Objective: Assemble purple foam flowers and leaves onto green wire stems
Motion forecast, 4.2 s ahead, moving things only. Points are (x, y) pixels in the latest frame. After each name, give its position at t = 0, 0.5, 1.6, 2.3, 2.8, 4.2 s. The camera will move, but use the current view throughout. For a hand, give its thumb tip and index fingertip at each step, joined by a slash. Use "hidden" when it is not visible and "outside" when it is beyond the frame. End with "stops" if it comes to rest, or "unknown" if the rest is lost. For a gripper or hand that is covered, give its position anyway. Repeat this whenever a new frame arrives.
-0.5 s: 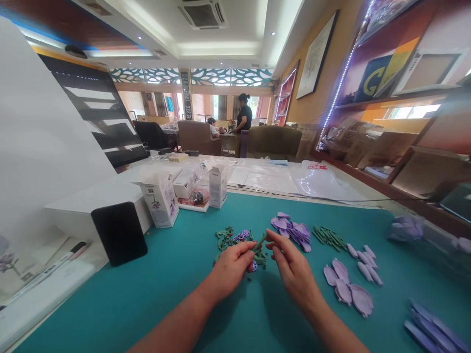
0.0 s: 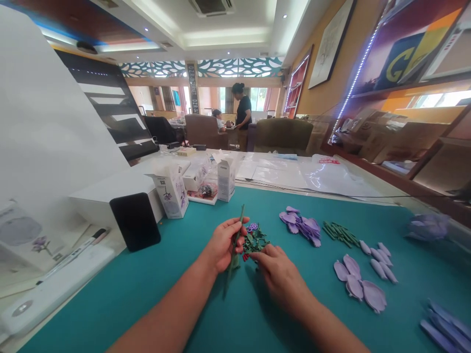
long green flower stem: (235, 250) (235, 249) (252, 236) (268, 244) (268, 244) (272, 245)
small red connector pin: hidden hidden (260, 264) (280, 238) (280, 238) (302, 227)
left hand: (243, 224)/(249, 220) (246, 225)/(251, 222) (259, 234)/(264, 241) (267, 246)/(271, 255) (268, 247)/(272, 257) (262, 238)/(266, 251)
right hand: (262, 260)/(248, 257) (254, 272)/(247, 274) (265, 263)/(261, 268) (283, 234)/(281, 238) (282, 235)/(281, 239) (301, 226)/(301, 227)

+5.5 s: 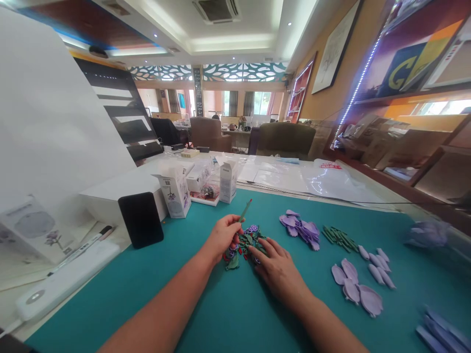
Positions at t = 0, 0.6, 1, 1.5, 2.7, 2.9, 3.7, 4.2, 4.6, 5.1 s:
long green flower stem: (240, 220) (239, 221) (235, 219) (236, 219) (244, 227) (249, 228) (253, 232) stops
small red connector pin: (251, 200) (251, 203) (247, 200) (248, 201) (260, 213) (263, 217) hidden hidden hidden hidden
small green connector piece: hidden hidden hidden hidden (257, 236) (269, 224) (266, 223) (263, 224) (262, 225) (259, 226)
left hand: (242, 226)/(245, 222) (239, 227)/(242, 224) (236, 225)/(239, 221) (236, 226)/(240, 222) (245, 231)/(249, 232) (250, 232)/(253, 236) (254, 235)/(260, 233) (254, 236)/(260, 235) (254, 237)/(256, 244) (254, 234)/(248, 246)
right hand: (261, 264)/(249, 248) (263, 257)/(255, 247) (254, 261)/(250, 241) (257, 248)/(252, 242) (259, 238)/(257, 240) (269, 227)/(266, 224) (267, 221)/(267, 221) (265, 221)/(265, 222) (264, 223)/(263, 224) (261, 225)/(260, 226)

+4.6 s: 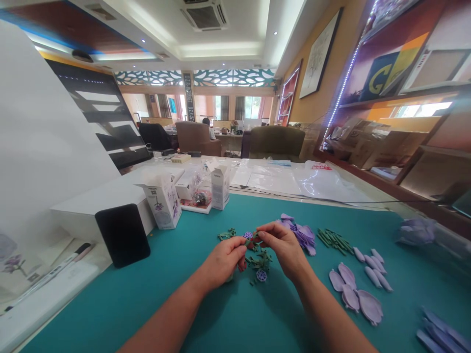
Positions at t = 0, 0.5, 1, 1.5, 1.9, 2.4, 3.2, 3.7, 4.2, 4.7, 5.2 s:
long green flower stem: (245, 244) (243, 244) (244, 243) (245, 245) (243, 240) (235, 234) (238, 238) (238, 240) (238, 241) (237, 244) (218, 258)
small green connector piece: hidden hidden hidden hidden hidden hidden hidden hidden (256, 246) (257, 237) (254, 237)
left hand: (248, 247)/(250, 255) (248, 246)/(242, 259) (246, 245)/(241, 258) (247, 246)/(251, 256) (242, 243)/(246, 252) (234, 237)/(240, 241) (239, 240)/(243, 247) (241, 242)/(245, 247) (241, 243)/(244, 253) (242, 243)/(249, 243) (244, 244)/(251, 237)
right hand: (258, 232)/(258, 232) (255, 234)/(254, 235) (252, 236)/(252, 236) (255, 233)/(254, 237) (257, 231)/(253, 233) (262, 268)/(259, 264) (262, 263)/(259, 267) (260, 258)/(257, 265) (258, 248)/(255, 249) (257, 234)/(259, 238) (254, 235)/(256, 238)

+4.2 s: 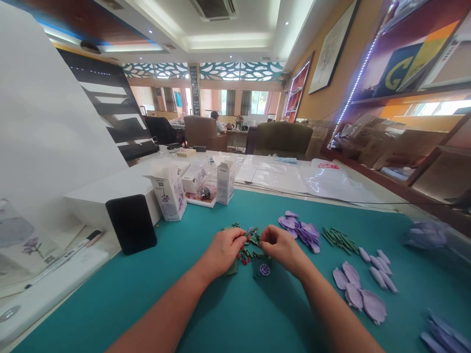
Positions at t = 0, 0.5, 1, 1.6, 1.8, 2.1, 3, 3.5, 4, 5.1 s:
long green flower stem: (243, 235) (242, 238) (223, 250) (217, 253) (217, 254) (217, 253) (236, 241) (233, 235) (229, 235) (215, 253)
small green connector piece: (260, 241) (262, 232) (259, 232) (254, 234) (254, 234) (254, 234) hidden hidden hidden hidden
left hand: (246, 237)/(249, 247) (247, 236)/(253, 238) (249, 238)/(256, 231) (249, 237)/(253, 239) (249, 238)/(253, 240) (249, 238)/(254, 241) (246, 241)/(254, 236) (237, 234)/(244, 229) (234, 233)/(241, 228) (243, 240)/(251, 236)
right hand: (262, 243)/(259, 244) (262, 229)/(263, 232) (260, 230)/(261, 233) (255, 231)/(258, 235) (255, 231)/(258, 235) (254, 232)/(258, 236) (264, 226)/(264, 230) (267, 236)/(262, 236) (249, 254)/(243, 258) (261, 232)/(261, 235)

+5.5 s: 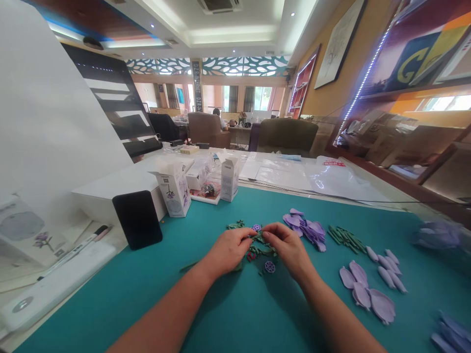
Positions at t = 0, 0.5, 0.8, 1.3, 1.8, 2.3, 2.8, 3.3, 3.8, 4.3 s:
long green flower stem: (220, 250) (217, 253) (213, 256) (210, 253) (209, 250) stops
left hand: (251, 240)/(260, 235) (248, 236)/(257, 232) (245, 236)/(255, 233) (250, 232)/(251, 238) (250, 233)/(250, 239) (249, 233)/(252, 236) (251, 235)/(251, 239) (252, 237)/(252, 241) stops
right hand: (262, 233)/(262, 234) (263, 233)/(254, 230) (261, 236)/(249, 229) (259, 240)/(245, 228) (265, 235)/(252, 231) (263, 239)/(248, 232) (261, 253)/(257, 260) (262, 247)/(260, 255) (260, 236)/(260, 241) (256, 237)/(258, 238)

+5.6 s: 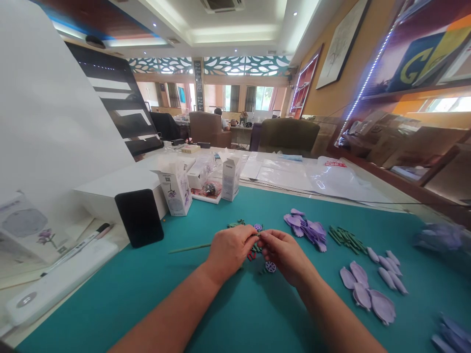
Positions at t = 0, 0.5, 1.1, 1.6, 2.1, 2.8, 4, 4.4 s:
left hand: (256, 236)/(258, 239) (253, 233)/(253, 236) (254, 235)/(255, 237) (256, 237)/(257, 240) (254, 234)/(255, 237) (255, 236)/(256, 239) (248, 229)/(251, 232) (246, 230)/(250, 233)
right hand: (259, 233)/(258, 240) (270, 234)/(266, 236) (269, 249)/(264, 250) (265, 250)/(263, 253) (261, 234)/(263, 236) (259, 237)/(256, 234) (258, 241)/(247, 227) (257, 240)/(245, 228)

